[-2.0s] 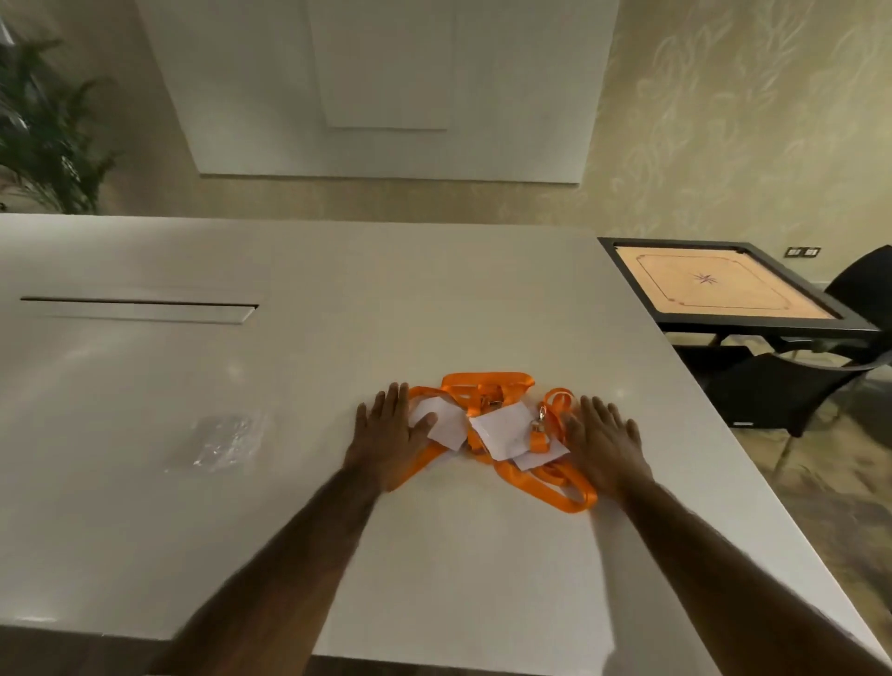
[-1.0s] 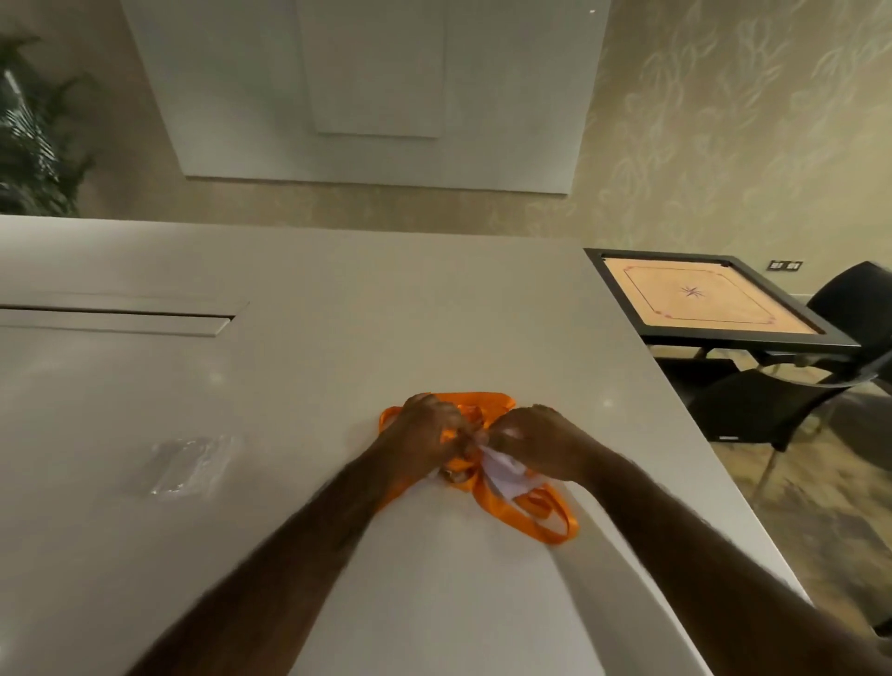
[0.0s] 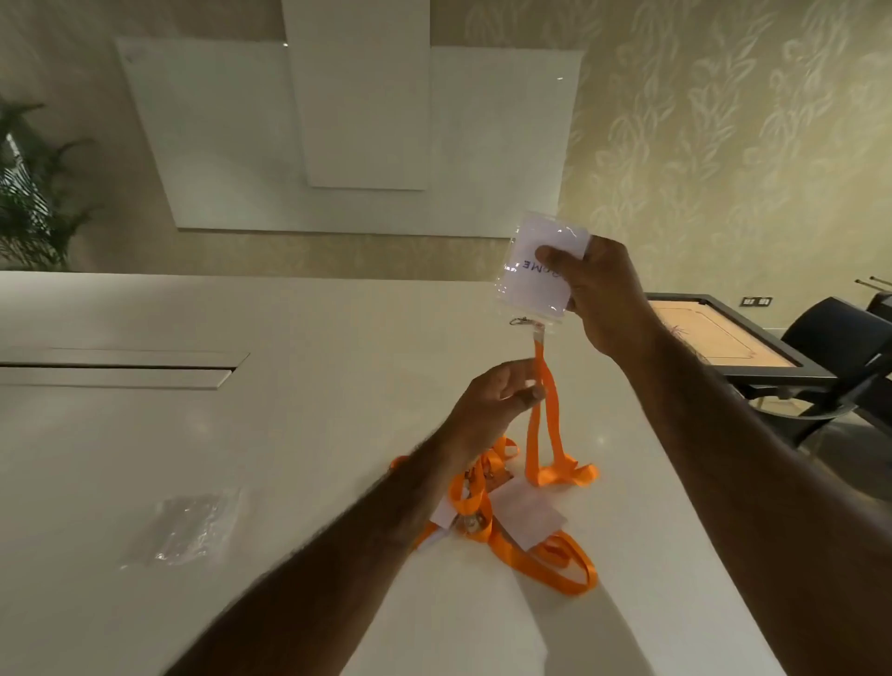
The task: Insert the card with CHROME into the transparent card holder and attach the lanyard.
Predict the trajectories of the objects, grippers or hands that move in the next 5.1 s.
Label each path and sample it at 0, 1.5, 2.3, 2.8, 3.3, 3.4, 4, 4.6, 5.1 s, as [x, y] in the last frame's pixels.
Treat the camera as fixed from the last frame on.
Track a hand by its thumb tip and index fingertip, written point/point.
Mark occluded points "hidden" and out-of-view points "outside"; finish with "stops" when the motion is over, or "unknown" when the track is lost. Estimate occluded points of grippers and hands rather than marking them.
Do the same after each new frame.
CHROME badge with orange lanyard: [541, 272] [617, 299] [522, 354] [496, 352] [493, 385] [491, 380] [465, 353] [435, 326] [451, 360]
left hand: [547, 386]/[544, 367] [475, 407]/[483, 422] [544, 372]/[519, 313] [491, 338]/[497, 329] [479, 346]/[476, 330] [479, 352]/[476, 346] [456, 327]/[467, 320] [425, 302]/[438, 289] [447, 331]/[459, 325]
right hand: [540, 254]/[540, 241] [641, 264]/[633, 262] [515, 291]/[512, 317] [515, 307]/[499, 302] [496, 367]/[485, 352] [491, 365]/[489, 350] [482, 393]/[470, 367] [456, 410]/[440, 388] [480, 360]/[472, 354]

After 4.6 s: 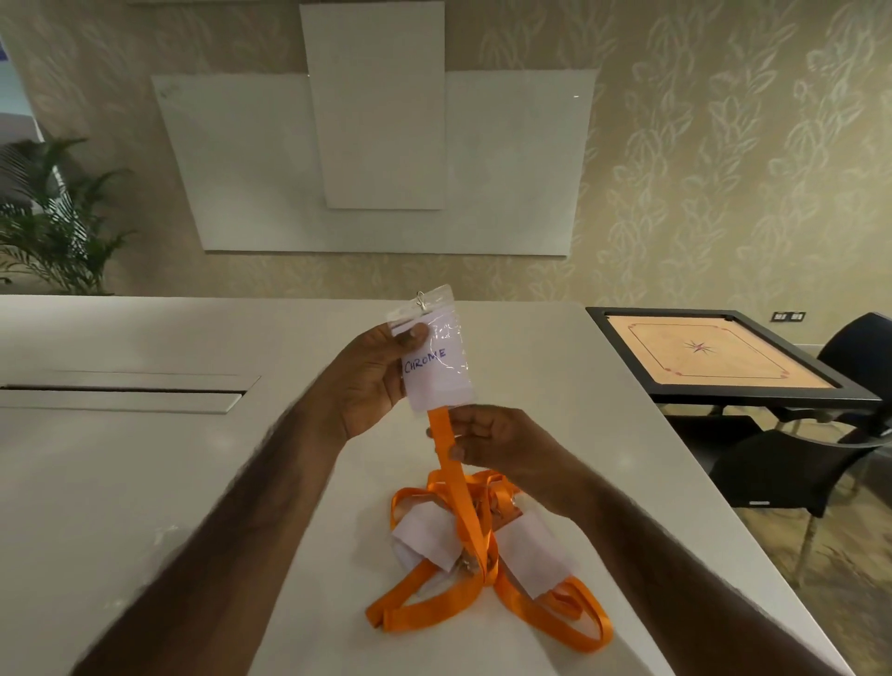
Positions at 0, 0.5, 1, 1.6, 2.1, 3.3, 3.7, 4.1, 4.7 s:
CHROME badge with orange lanyard: [433, 357] [450, 392] [455, 382] [434, 359] [466, 395] [462, 389] [436, 402] [422, 499] [321, 600]
left hand: [422, 333]/[437, 319] [444, 364]/[459, 355] [450, 353]/[454, 340] [432, 333]/[444, 317] [465, 365]/[473, 354] [461, 355]/[463, 341] [437, 371]/[432, 356] [396, 477]/[402, 459] [301, 571]/[299, 553]
right hand: [455, 446]/[439, 422] [482, 392]/[473, 386] [483, 372]/[471, 364] [472, 449]/[458, 447] [494, 369]/[498, 366] [497, 384]/[482, 373] [455, 390]/[454, 384] [426, 499]/[430, 461] [326, 589]/[341, 565]

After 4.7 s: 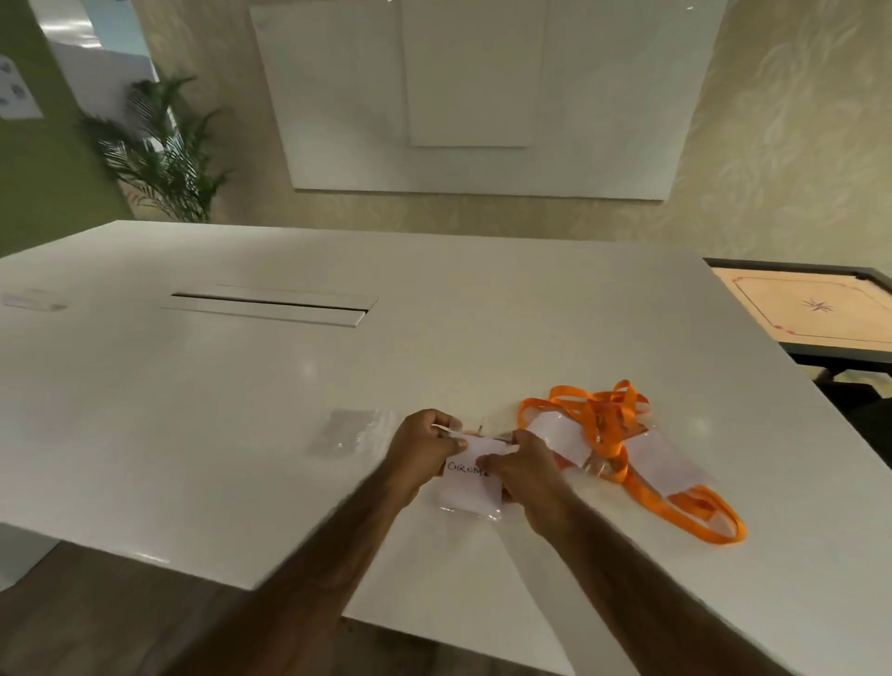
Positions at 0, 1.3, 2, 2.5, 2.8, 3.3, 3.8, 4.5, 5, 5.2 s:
transparent plastic pouch: [351, 432] [351, 432] [352, 428] [340, 410] [355, 386] [440, 351] [450, 347] [441, 336] [453, 336] [451, 335]
left hand: [459, 447]/[454, 434] [369, 442]/[352, 404] [361, 449]/[355, 411] [321, 377]/[326, 364] [373, 341]/[373, 352] [441, 329]/[443, 341] [448, 334]/[451, 343] [440, 327]/[435, 338] [445, 339]/[432, 338] [476, 365]/[447, 293]
right hand: [480, 463]/[491, 448] [424, 422]/[408, 415] [377, 430]/[367, 426] [362, 376]/[357, 381] [383, 347]/[386, 352] [453, 337]/[454, 342] [460, 349]/[457, 343] [452, 339]/[456, 338] [486, 333]/[474, 336] [479, 328]/[468, 331]

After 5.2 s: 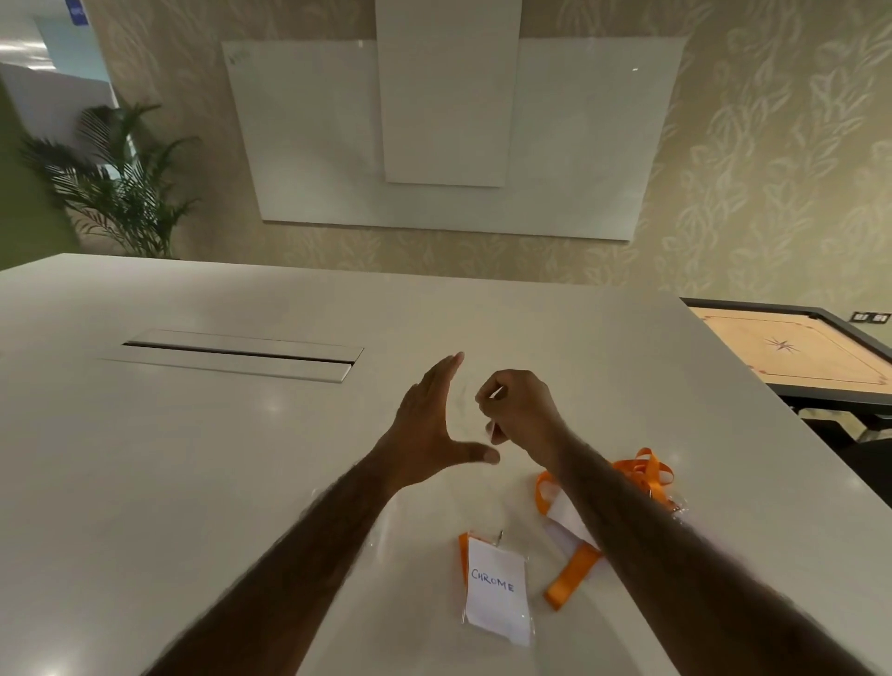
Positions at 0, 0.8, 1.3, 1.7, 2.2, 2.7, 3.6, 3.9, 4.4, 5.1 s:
CHROME badge with orange lanyard: [496, 588] [496, 588] [496, 588] [496, 588] [492, 596] [497, 567] [503, 427] [493, 430] [501, 434] [502, 436]
transparent plastic pouch: [471, 415] [464, 409] [460, 414] [449, 419] [449, 423] [447, 420] [460, 420] [461, 424] [476, 428] [489, 436]
left hand: [500, 450]/[460, 361] [488, 436]/[460, 370] [482, 437]/[460, 384] [467, 445]/[448, 386] [468, 449]/[450, 386] [467, 452]/[450, 386] [470, 453]/[460, 381] [466, 452]/[463, 368] [481, 448]/[479, 363] [511, 457]/[499, 375]
right hand: [497, 402]/[485, 405] [475, 407]/[479, 406] [468, 400]/[475, 406] [518, 546]/[458, 509] [502, 596]/[470, 553] [494, 560]/[494, 544] [497, 432]/[501, 421] [477, 401]/[491, 416] [484, 414]/[496, 418] [491, 404]/[487, 410]

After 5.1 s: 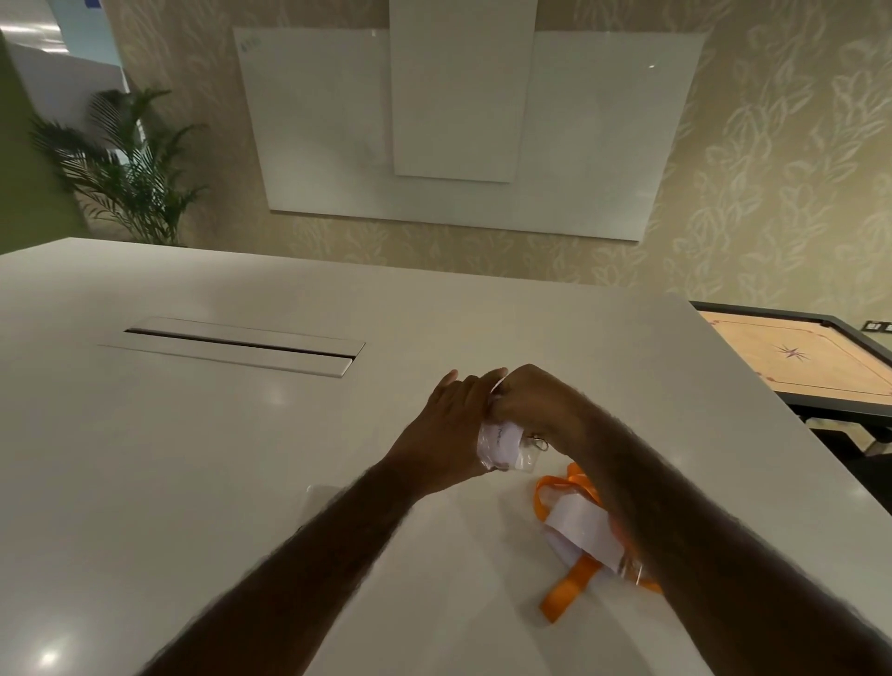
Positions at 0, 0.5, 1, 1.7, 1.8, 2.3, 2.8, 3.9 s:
CHROME badge with orange lanyard: [502, 439] [497, 431] [491, 423] [479, 417] [479, 418] [473, 424] [468, 420] [475, 415]
transparent plastic pouch: [488, 439] [486, 431] [484, 424] [476, 419] [477, 419] [473, 428] [469, 424] [475, 416]
left hand: [510, 462]/[500, 376] [506, 477]/[494, 387] [493, 455]/[478, 385] [500, 442]/[464, 343] [503, 450]/[464, 346] [485, 447]/[485, 431] [484, 437]/[483, 422] [493, 413]/[492, 407]
right hand: [491, 407]/[487, 413] [492, 413]/[497, 414] [499, 395]/[489, 395] [477, 413]/[477, 399] [481, 412]/[479, 397] [478, 410]/[480, 392] [477, 409]/[468, 413] [477, 393]/[482, 411]

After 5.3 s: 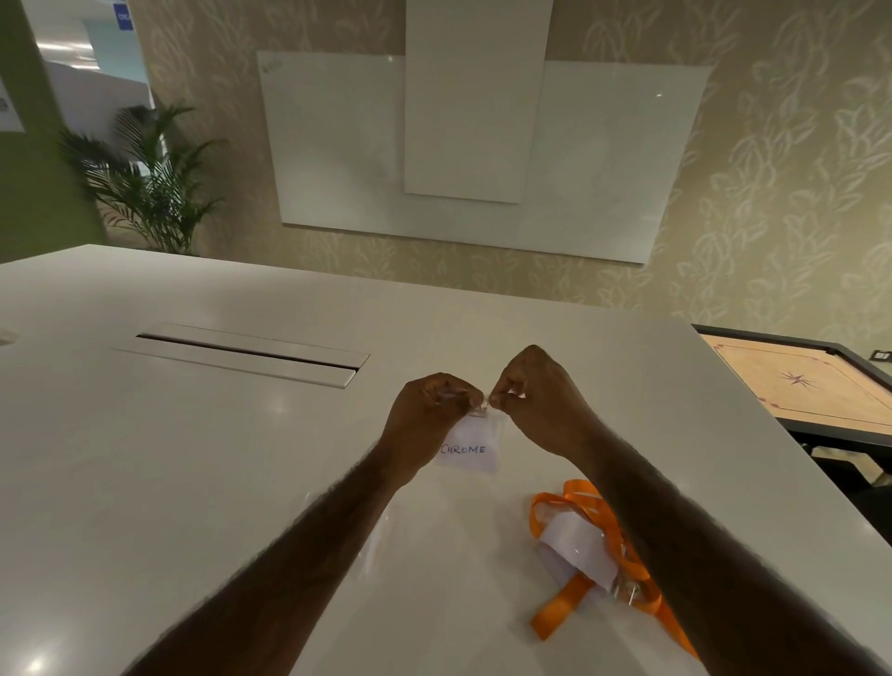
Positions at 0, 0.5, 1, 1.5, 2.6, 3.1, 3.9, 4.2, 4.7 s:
CHROME badge with orange lanyard: [470, 442] [490, 455] [483, 466] [477, 464] [493, 458] [490, 463] [501, 456] stops
transparent plastic pouch: [470, 439] [490, 451] [483, 462] [477, 460] [493, 454] [490, 456] [501, 445] [497, 447] [498, 454]
left hand: [472, 396]/[478, 399] [478, 411]/[482, 415] [473, 413]/[485, 421] [484, 429]/[481, 427] [498, 417]/[491, 419] [497, 416]/[495, 417] [463, 407]/[463, 418] [464, 403]/[468, 413] [479, 409]/[483, 415]
right hand: [498, 396]/[495, 403] [504, 413]/[497, 412] [506, 420]/[502, 425] [505, 429]/[501, 426] [511, 414]/[505, 412] [514, 415]/[509, 413] [530, 405]/[526, 406] [515, 414]/[516, 417] [514, 417]/[514, 420]

